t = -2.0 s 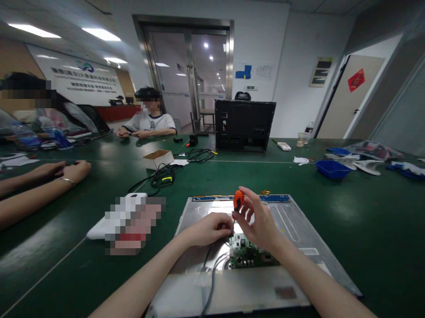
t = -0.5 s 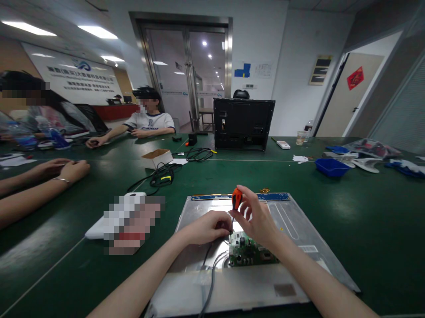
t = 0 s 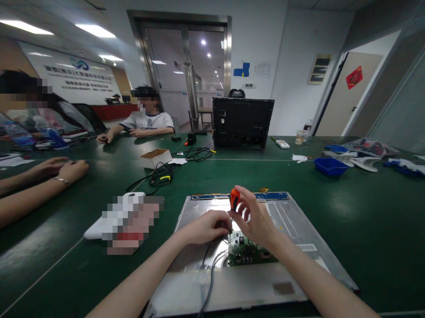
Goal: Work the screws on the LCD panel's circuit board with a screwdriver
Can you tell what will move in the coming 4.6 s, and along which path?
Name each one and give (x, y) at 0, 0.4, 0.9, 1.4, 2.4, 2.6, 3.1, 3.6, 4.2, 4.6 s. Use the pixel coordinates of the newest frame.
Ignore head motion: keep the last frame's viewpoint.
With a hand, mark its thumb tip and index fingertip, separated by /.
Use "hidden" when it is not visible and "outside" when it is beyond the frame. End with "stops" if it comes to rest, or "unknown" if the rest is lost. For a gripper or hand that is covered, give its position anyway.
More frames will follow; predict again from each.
orange and black screwdriver: (234, 207) (234, 207) (234, 206) (237, 206) (239, 204) (238, 205) (243, 201) (246, 206) stops
left hand: (227, 234)/(230, 233) (227, 234)/(231, 233) (227, 234)/(230, 233) (227, 234)/(230, 233) (223, 217)/(224, 219) (221, 218)/(223, 221) (211, 229)/(214, 234) (226, 254)/(229, 261) (228, 262)/(231, 265) (227, 263)/(230, 266)
right hand: (233, 211)/(235, 188) (231, 211)/(235, 189) (234, 211)/(236, 187) (236, 210)/(240, 187) (236, 208)/(241, 185) (236, 208)/(240, 186) (241, 205)/(246, 182) (243, 210)/(250, 185) stops

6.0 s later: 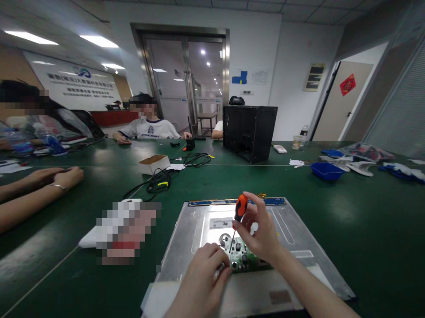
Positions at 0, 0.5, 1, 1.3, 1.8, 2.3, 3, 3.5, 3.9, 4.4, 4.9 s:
orange and black screwdriver: (239, 216) (239, 223) (234, 234) (235, 234) (237, 235) (234, 235) (230, 236) (230, 237) (235, 236) (238, 239) (238, 238)
left hand: (224, 267)/(228, 273) (223, 274)/(229, 276) (222, 275)/(228, 276) stops
right hand: (236, 221)/(242, 195) (237, 231)/(242, 202) (234, 241)/(236, 213) (234, 243)/(236, 212) (235, 244)/(233, 213) (232, 244)/(232, 214) (235, 243)/(227, 217) (230, 244)/(228, 219) (235, 244)/(234, 219) (234, 241)/(233, 222) (236, 241)/(233, 219)

